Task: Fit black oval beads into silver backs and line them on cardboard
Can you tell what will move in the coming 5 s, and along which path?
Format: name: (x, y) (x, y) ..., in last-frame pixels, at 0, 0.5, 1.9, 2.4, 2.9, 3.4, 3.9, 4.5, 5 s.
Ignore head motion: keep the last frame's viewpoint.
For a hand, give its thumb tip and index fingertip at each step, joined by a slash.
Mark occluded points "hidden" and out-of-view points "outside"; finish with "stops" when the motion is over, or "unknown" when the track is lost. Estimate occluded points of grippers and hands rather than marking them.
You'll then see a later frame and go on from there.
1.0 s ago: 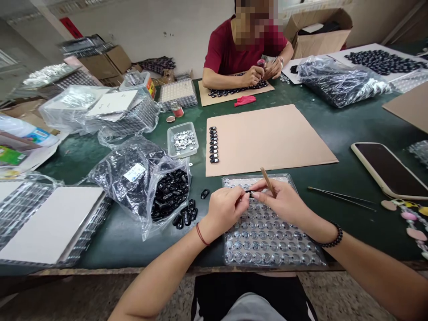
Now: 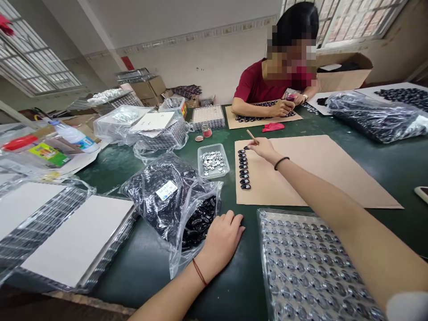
wooden pick-up stick: (252, 136) (242, 140) (377, 184) (374, 178) outside outside (346, 187) (330, 211) (338, 232)
left hand: (241, 228)/(241, 220) (240, 229)/(242, 227) (239, 212)/(229, 205) unknown
right hand: (249, 147)/(249, 147) (243, 147)/(243, 148) (377, 186)/(367, 192) (368, 181)/(358, 190) outside outside (341, 178)/(323, 195) (316, 212)/(306, 220) (322, 230)/(310, 231)

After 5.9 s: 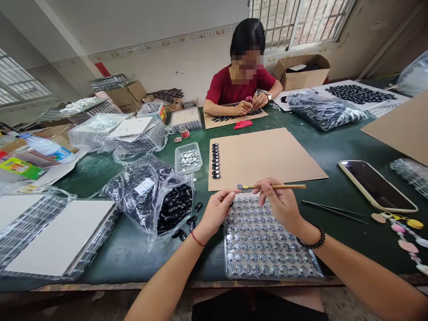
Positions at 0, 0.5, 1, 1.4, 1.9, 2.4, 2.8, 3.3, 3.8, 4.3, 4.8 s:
wooden pick-up stick: (274, 186) (266, 187) (264, 208) (271, 194) (281, 182) (274, 183) (272, 188) (276, 185) (279, 186) (278, 191) (272, 209)
black oval bead: hidden hidden hidden hidden hidden hidden hidden (203, 186) (223, 183) (236, 191) (241, 194)
black oval bead: hidden hidden hidden hidden hidden (196, 200) (202, 204) (204, 207) (220, 214) hidden hidden
left hand: (234, 191)/(237, 195) (233, 190)/(236, 194) (234, 192)/(240, 194) (239, 197)/(241, 191) (201, 158)/(199, 156) (197, 182)/(197, 181) (200, 185)/(201, 182) (203, 187)/(204, 184) (227, 186)/(229, 178) (235, 190)/(238, 188) (239, 195)/(239, 194)
right hand: (263, 186)/(254, 189) (263, 182)/(255, 194) (251, 206)/(243, 203) (258, 191)/(248, 195) (271, 178)/(259, 183) (266, 181)/(254, 187) (264, 184)/(254, 190) (266, 183)/(257, 190) (269, 183)/(259, 191) (265, 189)/(257, 194) (256, 205)/(251, 205)

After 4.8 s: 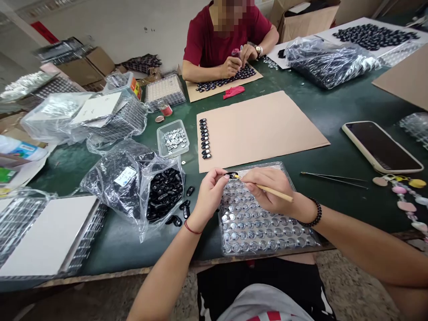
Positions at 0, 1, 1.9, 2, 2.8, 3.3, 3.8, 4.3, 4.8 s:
wooden pick-up stick: (266, 189) (262, 189) (246, 166) (248, 164) (249, 164) (245, 170) (244, 171) (247, 166) (252, 159)
black oval bead: (231, 175) (230, 182) (232, 185) (233, 185) (235, 179) (235, 177) (234, 178) (236, 176) (239, 174)
black oval bead: hidden hidden hidden hidden hidden hidden hidden (197, 175) (205, 179)
left hand: (229, 176)/(229, 175) (238, 184)/(238, 176) (243, 187)/(243, 178) (243, 187)/(244, 179) (234, 182)/(233, 175) (236, 180)/(236, 192) (233, 179)/(231, 191) (189, 167)/(192, 165) (208, 164)/(215, 163)
right hand: (248, 187)/(242, 187) (246, 191)/(239, 191) (239, 181)/(236, 177) (240, 181)/(236, 177) (243, 176)/(242, 174) (242, 176)/(236, 174) (241, 178)/(233, 175) (241, 175)/(235, 172) (242, 171)/(237, 170)

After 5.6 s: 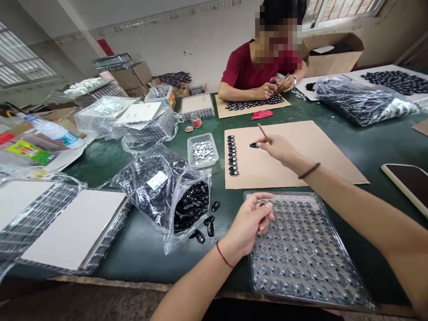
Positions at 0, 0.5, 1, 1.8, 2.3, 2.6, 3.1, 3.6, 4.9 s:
wooden pick-up stick: (264, 134) (231, 125) (231, 126) (237, 123) (230, 126) (227, 130) (236, 128) (240, 126) (323, 183)
black oval bead: (254, 145) (234, 133) (235, 132) (235, 133) (233, 134) (232, 135) (235, 136) stops
black oval bead: (256, 210) (263, 219) (267, 220) hidden hidden hidden hidden hidden hidden
left hand: (274, 204)/(273, 198) (263, 206)/(270, 204) (264, 204)/(274, 205) (276, 214)/(286, 215) (276, 216)/(285, 219) (277, 216)/(285, 219) (276, 216)/(285, 220) (264, 215)/(274, 213) (281, 205)/(271, 216)
right hand: (256, 145)/(254, 144) (232, 133)/(231, 133) (232, 133)/(232, 133) (236, 134)/(237, 132) (232, 133)/(232, 134) (230, 137)/(229, 137) (238, 134)/(238, 135) (239, 130)/(239, 134) (310, 187)/(312, 199)

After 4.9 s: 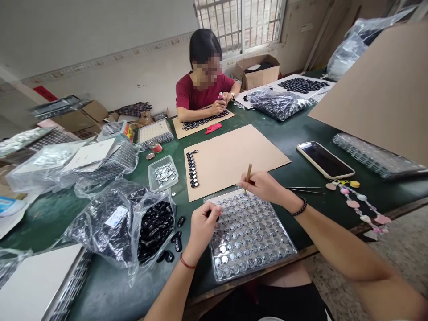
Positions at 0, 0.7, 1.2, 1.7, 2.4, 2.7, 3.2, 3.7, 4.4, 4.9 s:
wooden pick-up stick: (247, 177) (243, 198) (242, 200) (248, 190) (253, 186) (250, 202) (245, 206) (242, 209) (237, 203) (225, 169)
black oval bead: hidden hidden hidden (213, 211) (200, 200) (221, 212) (220, 210) (223, 211) (227, 221) (215, 185)
small silver disc: hidden hidden (217, 204) (221, 203) (224, 196) (224, 206) (223, 210) hidden hidden hidden
left hand: (221, 204)/(219, 216) (227, 210)/(229, 214) (216, 202)/(218, 209) (225, 207)/(227, 202) (211, 197)/(211, 195) (231, 215)/(228, 209) (230, 213)/(230, 205) (231, 213)/(232, 208) (239, 222)/(240, 213) (195, 221)/(197, 211)
right hand: (239, 183)/(245, 191) (229, 205)/(231, 209) (229, 205)/(228, 206) (233, 197)/(233, 199) (240, 189)/(237, 193) (237, 204)/(232, 206) (233, 211)/(229, 213) (230, 211)/(228, 215) (229, 215)/(224, 213) (216, 184)/(217, 183)

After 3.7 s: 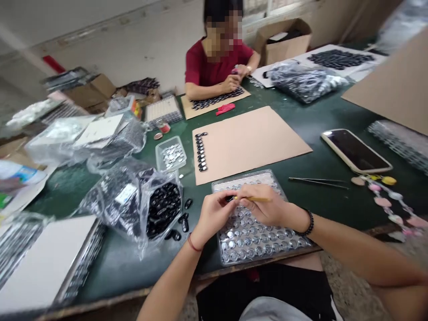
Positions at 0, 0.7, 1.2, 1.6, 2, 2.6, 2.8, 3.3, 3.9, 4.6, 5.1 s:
wooden pick-up stick: (253, 199) (247, 192) (234, 153) (202, 131) (203, 132) (238, 148) (262, 168) (258, 168) (260, 177) (267, 168) (255, 187)
black oval bead: (229, 198) (235, 210) (224, 170) (201, 140) stops
black oval bead: hidden hidden hidden (182, 206) (184, 207) (176, 200) (176, 196) (220, 197) (217, 198) (178, 181) (217, 197)
small silver disc: hidden hidden hidden hidden hidden hidden hidden (231, 184) (226, 192) (232, 183) (227, 192)
left hand: (238, 200)/(240, 196) (247, 211)/(249, 202) (199, 206)/(201, 196) (185, 207)/(187, 201) (182, 208)/(186, 205) (178, 202)/(179, 198) (176, 193)/(180, 193) (235, 192)/(234, 198) (231, 195)/(232, 188) (188, 171)/(175, 157) (227, 192)/(228, 200)
right hand: (239, 200)/(236, 204) (237, 204)/(232, 201) (223, 170)/(224, 168) (204, 139)/(204, 139) (203, 137)/(204, 138) (229, 145)/(234, 155) (255, 171)/(261, 179) (244, 171)/(238, 180) (243, 184)/(239, 190) (252, 171)/(246, 180) (236, 193)/(235, 197)

